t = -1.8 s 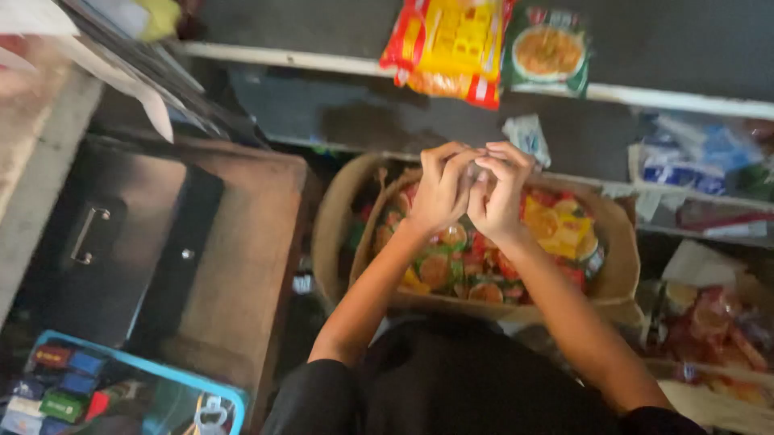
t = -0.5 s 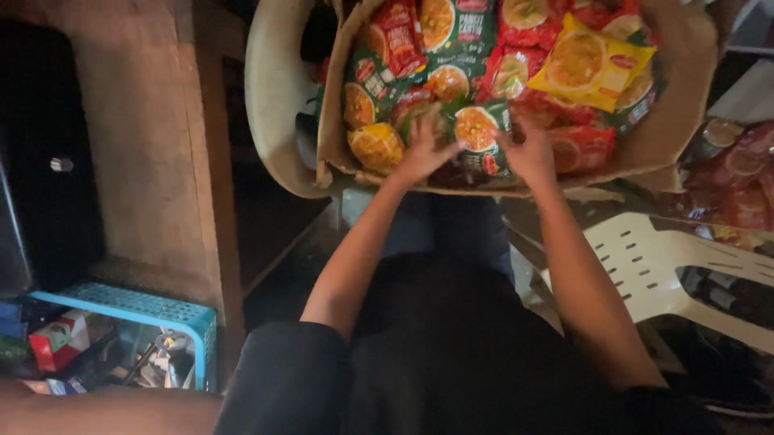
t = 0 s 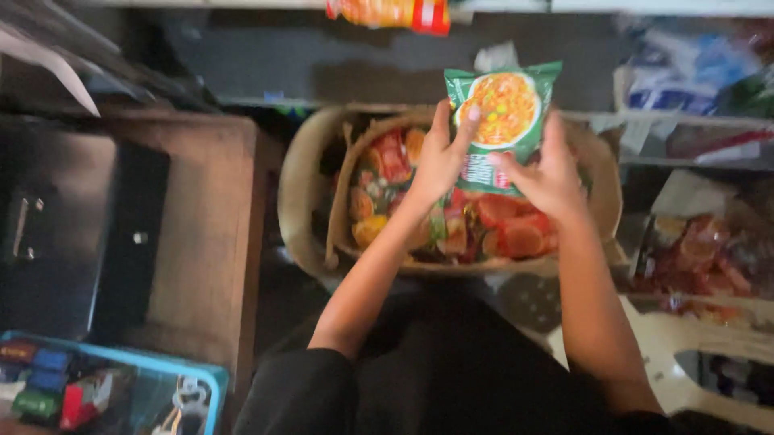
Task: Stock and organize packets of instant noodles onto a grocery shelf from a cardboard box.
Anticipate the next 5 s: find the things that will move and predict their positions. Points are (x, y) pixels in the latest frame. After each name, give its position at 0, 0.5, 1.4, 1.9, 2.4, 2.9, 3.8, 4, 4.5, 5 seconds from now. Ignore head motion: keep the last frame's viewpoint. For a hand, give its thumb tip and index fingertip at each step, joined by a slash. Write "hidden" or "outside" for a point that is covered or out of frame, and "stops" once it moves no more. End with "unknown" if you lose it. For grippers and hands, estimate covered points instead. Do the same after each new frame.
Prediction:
dark green noodle packet: (497, 127) outside hidden hidden hidden (512, 6) hidden hidden hidden hidden
dark green noodle packet: (424, 200) (424, 200) (442, 213) (446, 216) (448, 207) (494, 142) outside outside stops
left hand: (474, 113)/(466, 99) (489, 11)/outside (453, 214)/(463, 197) (443, 213)/(442, 205) (432, 203)/(443, 206) (481, 144)/(472, 120) outside outside (475, 232)/(488, 203) (447, 255)/(449, 239)
right hand: (492, 154)/(527, 100) outside (493, 184)/(480, 172) (476, 225)/(459, 197) (458, 253)/(449, 229) (508, 158)/(543, 117) outside outside (480, 183)/(471, 170) (461, 240)/(457, 220)

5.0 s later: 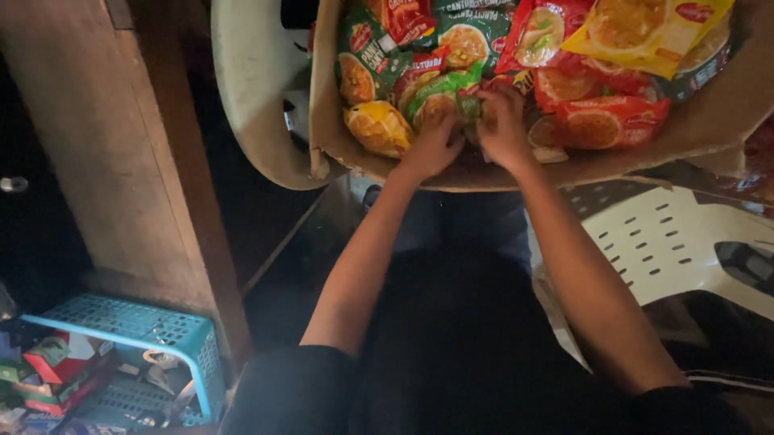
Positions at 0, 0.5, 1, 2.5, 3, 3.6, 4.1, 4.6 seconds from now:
light green noodle packet: (440, 101) (443, 111) (464, 106) hidden hidden hidden hidden hidden
dark green noodle packet: (467, 40) (467, 40) (467, 40) (467, 40) (467, 40) (490, 68) (495, 46) outside
left hand: (461, 142)/(465, 117) (428, 129)/(420, 84) (435, 110)/(437, 77) outside (508, 141)/(503, 104) (472, 135)/(464, 107) (472, 101)/(449, 74) (580, 43)/outside
right hand: (483, 122)/(480, 93) (461, 118)/(469, 96) (497, 81)/(494, 84) outside (531, 118)/(522, 102) (503, 85)/(511, 40) (507, 58)/(536, 43) outside

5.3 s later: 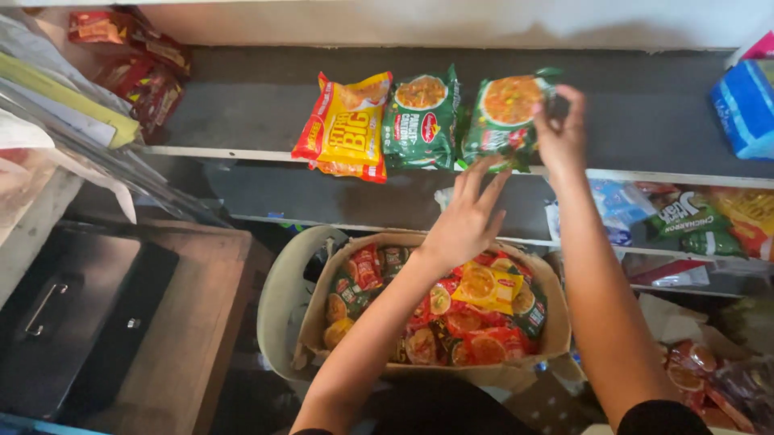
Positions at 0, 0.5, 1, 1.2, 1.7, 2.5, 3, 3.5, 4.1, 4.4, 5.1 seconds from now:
dark green noodle packet: (508, 115) (465, 106) (465, 106) (465, 106) (465, 106) (465, 106) (465, 106) (465, 106) hidden hidden hidden
dark green noodle packet: (394, 260) (394, 260) (394, 260) (394, 260) (394, 260) (422, 280) (440, 202) (506, 65) (473, 89) stops
left hand: (501, 216)/(507, 168) (502, 246)/(514, 196) (460, 340)/(458, 314) (444, 360)/(444, 343) (428, 326)/(422, 308) (408, 301)/(417, 298) (440, 241)/(419, 196) (451, 146)/(452, 97) (454, 147)/(448, 105) (454, 230)/(448, 201) (412, 327)/(395, 299)
right hand: (534, 106)/(555, 89) (542, 130)/(538, 121) (447, 303)/(438, 302) (440, 322)/(430, 313) (421, 305)/(419, 286) (450, 304)/(447, 292) (457, 220)/(476, 195) (528, 58)/(527, 44) (512, 94)/(507, 77) (453, 219)/(436, 211) (416, 317)/(411, 294)

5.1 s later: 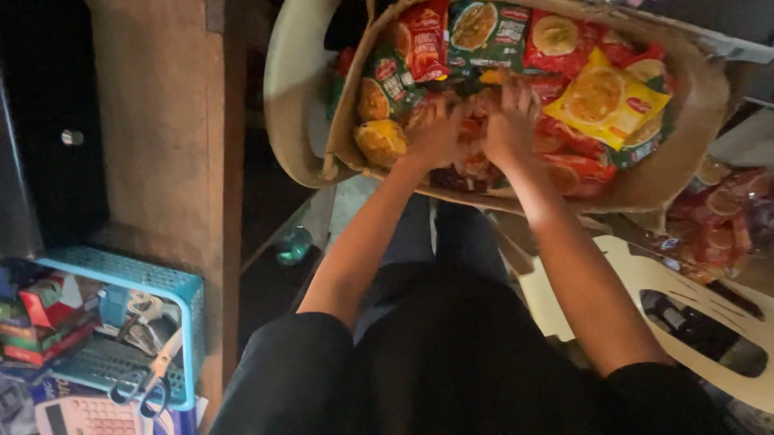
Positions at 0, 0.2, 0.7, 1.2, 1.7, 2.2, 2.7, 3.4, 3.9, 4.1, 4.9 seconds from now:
dark green noodle packet: (489, 34) (489, 34) (474, 73) (472, 110) (518, 103) (529, 108) outside hidden hidden hidden hidden
left hand: (479, 148)/(463, 102) (454, 150)/(453, 110) (441, 141)/(441, 122) (448, 111)/(440, 99) (495, 112)/(486, 105) (461, 98)/(494, 98) (506, 33)/(576, 0) unknown
right hand: (485, 134)/(487, 98) (491, 93)/(492, 75) (495, 117)/(492, 83) (529, 137)/(523, 133) (595, 94)/(586, 103) (613, 101)/(607, 115) (702, 88)/(697, 37) unknown

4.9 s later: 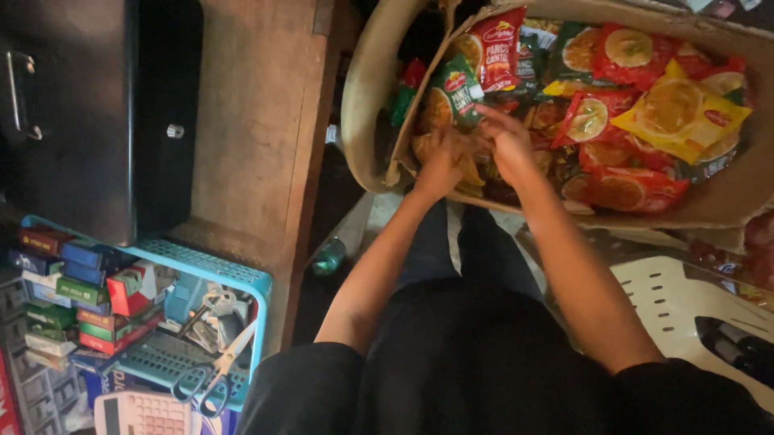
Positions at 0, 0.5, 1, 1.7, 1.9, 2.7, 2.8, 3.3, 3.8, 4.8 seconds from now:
dark green noodle packet: (450, 97) (542, 138) (620, 148) (656, 145) (656, 135) hidden hidden hidden hidden hidden
left hand: (464, 160)/(468, 139) (500, 123)/(502, 103) (530, 139)/(534, 98) (533, 121)/(544, 95) (522, 126)/(525, 123) (690, 69)/(723, 32) outside unknown
right hand: (486, 127)/(478, 107) (582, 126)/(586, 121) (669, 109)/(676, 107) (635, 117)/(625, 99) (638, 108)/(629, 86) outside unknown

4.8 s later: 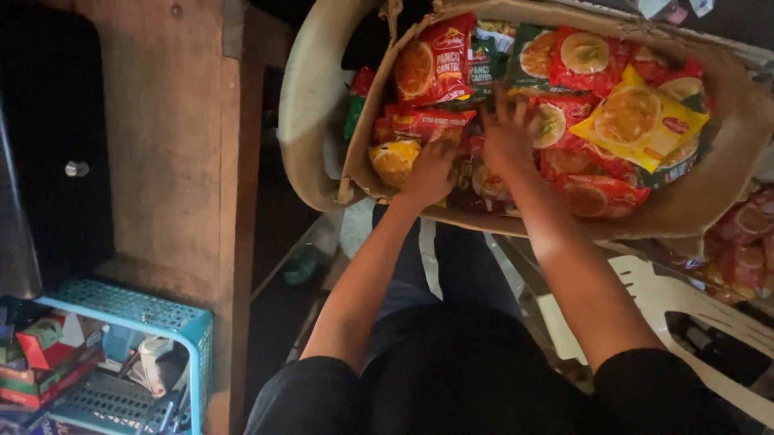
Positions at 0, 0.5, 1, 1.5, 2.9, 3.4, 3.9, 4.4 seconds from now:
dark green noodle packet: (486, 63) (498, 90) (575, 12) hidden hidden hidden hidden hidden
left hand: (452, 174)/(462, 148) (446, 102)/(465, 106) (598, 47)/outside unknown
right hand: (489, 150)/(486, 109) (489, 147)/(486, 114) (658, 138)/(666, 118) unknown

